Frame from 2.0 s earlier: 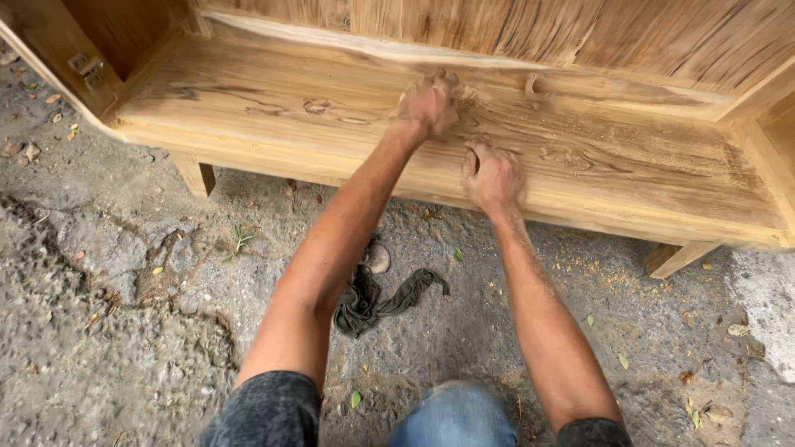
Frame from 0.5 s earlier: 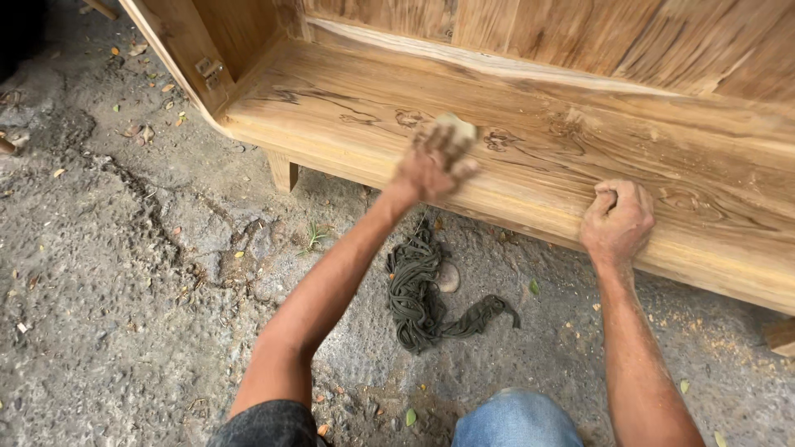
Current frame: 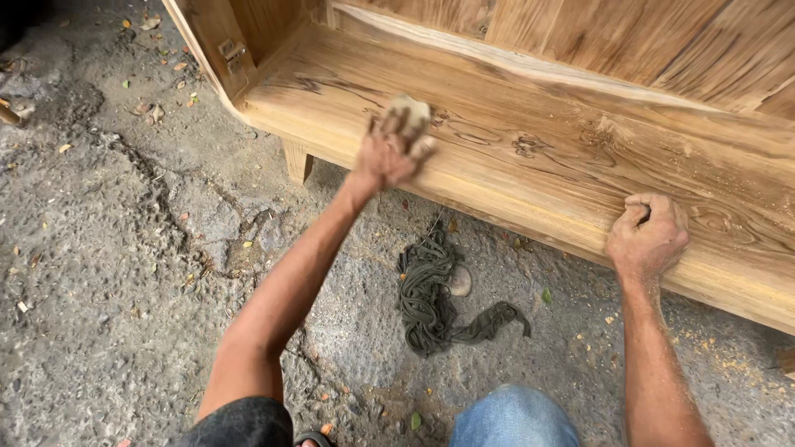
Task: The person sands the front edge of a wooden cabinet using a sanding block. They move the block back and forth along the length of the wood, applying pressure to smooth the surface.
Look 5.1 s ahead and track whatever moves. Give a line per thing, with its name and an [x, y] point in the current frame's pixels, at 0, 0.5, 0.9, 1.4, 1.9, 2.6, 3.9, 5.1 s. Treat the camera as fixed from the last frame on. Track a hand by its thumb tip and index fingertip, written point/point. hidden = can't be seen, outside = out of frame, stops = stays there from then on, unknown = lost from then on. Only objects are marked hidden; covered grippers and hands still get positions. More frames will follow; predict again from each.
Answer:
small beige sandpaper pad: [410, 117] [492, 165] [385, 128] [334, 134] [371, 149] [483, 194] [250, 114] [418, 163]
left hand: [426, 141]/[415, 112] [504, 194]/[494, 162] [414, 163]/[395, 128] [353, 154]/[348, 133] [389, 158]/[389, 150] [475, 210]/[480, 201] [270, 110]/[267, 108] [430, 194]/[424, 171]
right hand: [646, 219]/[634, 207] [638, 205]/[639, 192] [703, 258]/[702, 225] [705, 262]/[697, 228] [709, 264]/[706, 229] [710, 259]/[710, 228] [709, 269]/[704, 235] [706, 264]/[699, 232]

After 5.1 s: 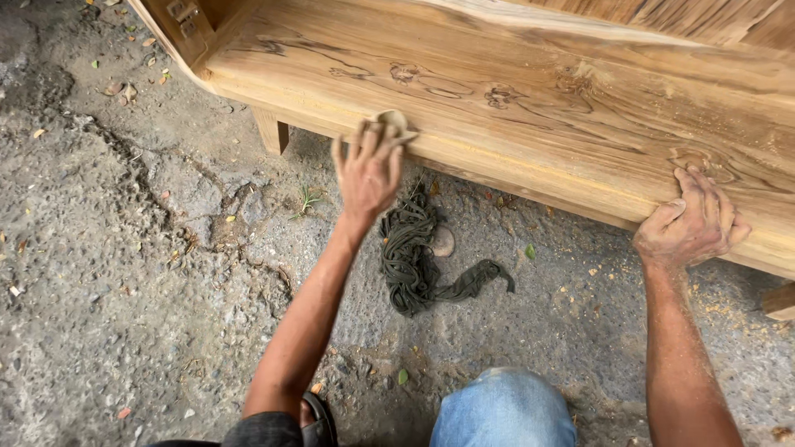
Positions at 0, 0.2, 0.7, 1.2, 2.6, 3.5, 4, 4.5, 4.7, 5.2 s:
small beige sandpaper pad: [390, 127] [335, 110] [405, 134] [377, 123] [402, 131] [271, 94] [481, 149] [579, 176] [575, 170] [568, 174]
left hand: [403, 158]/[397, 135] [372, 139]/[367, 120] [442, 156]/[441, 146] [418, 149]/[417, 137] [411, 156]/[417, 148] [276, 95]/[277, 105] [478, 185]/[480, 169] [559, 229]/[590, 192] [554, 208]/[582, 188] [483, 143]/[491, 132]
right hand: [682, 210]/[675, 178] [684, 213]/[679, 181] [679, 215]/[678, 182] [682, 213]/[677, 181] [677, 217]/[673, 186] [672, 210]/[670, 182] [683, 208]/[676, 176] [672, 202]/[674, 167] [563, 202]/[561, 174] [540, 201]/[547, 184]

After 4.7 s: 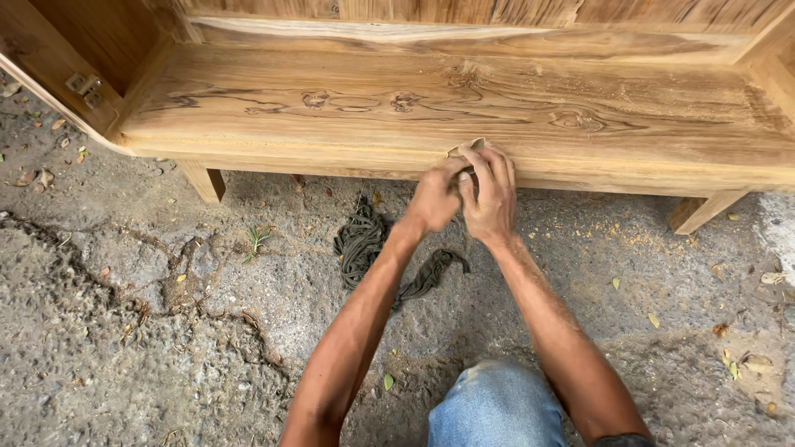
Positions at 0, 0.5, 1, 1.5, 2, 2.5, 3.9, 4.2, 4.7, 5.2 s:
small beige sandpaper pad: [470, 151] [469, 157] [460, 162] [529, 164] [679, 179] outside [685, 172] [561, 172] [489, 160] [458, 162]
left hand: [463, 188]/[480, 165] [390, 147]/[395, 136] [387, 151]/[380, 128] [324, 145]/[317, 122] [324, 148]/[321, 126] [322, 149]/[319, 127] [325, 148]/[324, 127] [327, 148]/[326, 124] [321, 146]/[321, 121] [316, 153]/[303, 129]
right hand: [468, 181]/[460, 158] [453, 186]/[455, 170] [441, 183]/[442, 172] [504, 191]/[507, 176] [635, 192]/[636, 177] [783, 191]/[784, 172] [657, 189]/[648, 172] [552, 197]/[548, 180] [487, 181]/[478, 176] [449, 179]/[450, 170]

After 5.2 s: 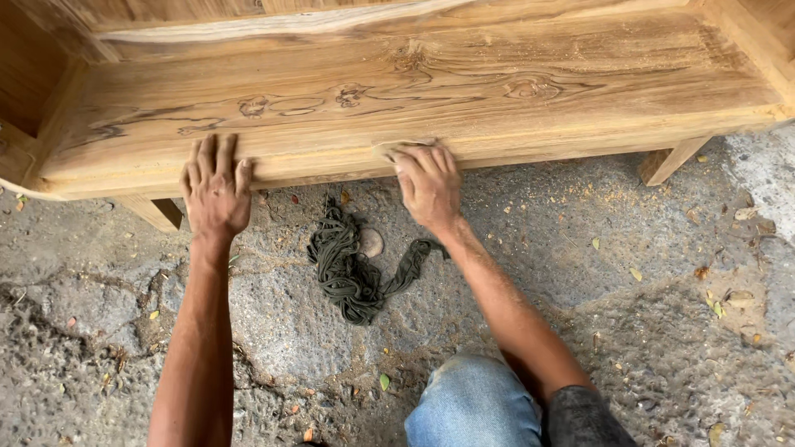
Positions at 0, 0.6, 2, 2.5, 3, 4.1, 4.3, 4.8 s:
small beige sandpaper pad: [407, 147] [568, 131] [690, 120] [728, 125] [659, 134] [659, 128] [528, 150] [557, 147]
left hand: [253, 160]/[235, 135] [193, 153]/[162, 192] [195, 157]/[161, 194] [189, 158]/[154, 194] [193, 160]/[161, 196] [196, 157]/[162, 194] stops
right hand: [401, 167]/[400, 156] [548, 147]/[539, 148] [674, 112]/[726, 109] [715, 115]/[769, 118] [650, 130]/[690, 139] [639, 123]/[687, 129] [515, 146]/[560, 146] [548, 146]/[582, 148]

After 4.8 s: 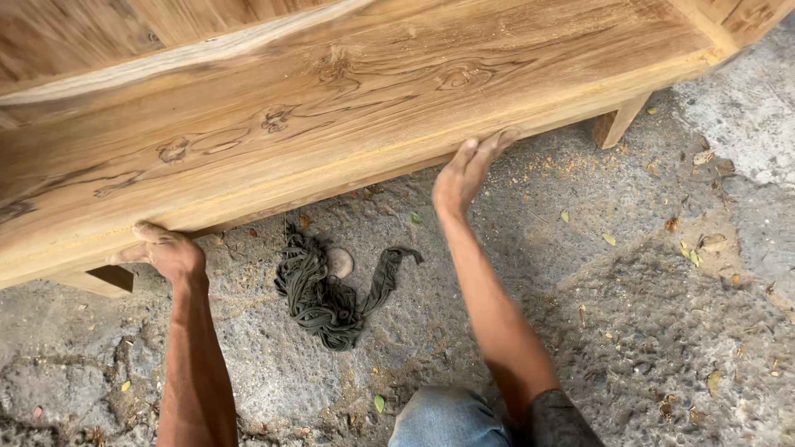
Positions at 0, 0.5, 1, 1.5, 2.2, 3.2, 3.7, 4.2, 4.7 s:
small beige sandpaper pad: [502, 138] [654, 78] [612, 108] [403, 146] [220, 210] [158, 253] outside outside outside
left hand: [128, 221]/[104, 267] [127, 218]/[103, 263] [138, 215]/[111, 261] [143, 224]/[116, 255] [180, 237]/[152, 226] [189, 230]/[151, 248] [20, 264]/outside outside outside
right hand: [491, 139]/[527, 134] [636, 87]/[676, 75] [595, 104]/[635, 94] [373, 176]/[383, 141] [243, 246]/[192, 224] [398, 117]/[384, 103] [393, 116]/[378, 105] stops

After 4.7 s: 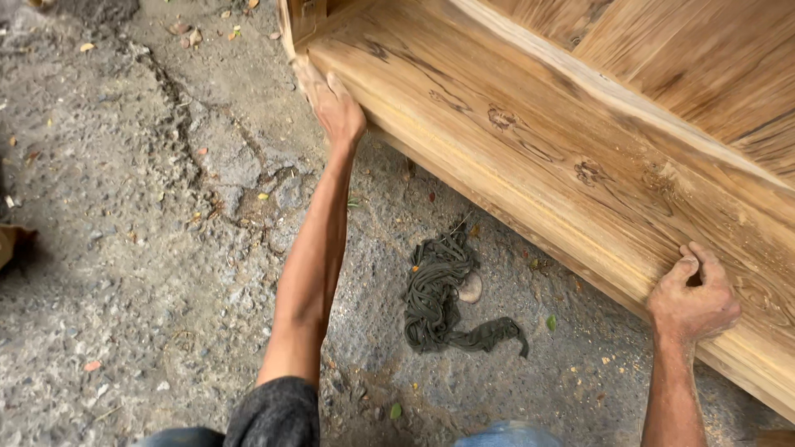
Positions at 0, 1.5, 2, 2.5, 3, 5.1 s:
small beige sandpaper pad: [304, 70] [529, 223] [591, 243] [630, 234] [587, 206] [393, 62]
left hand: [329, 73]/[292, 53] [534, 244]/[534, 211] [567, 263]/[599, 241] [628, 277]/[625, 228] [585, 254]/[587, 212] [413, 90]/[409, 76]
right hand: [697, 265]/[691, 244] [787, 345]/[777, 319] [785, 347]/[778, 321] [781, 352]/[777, 321] [779, 352]/[778, 321] outside/[791, 319]

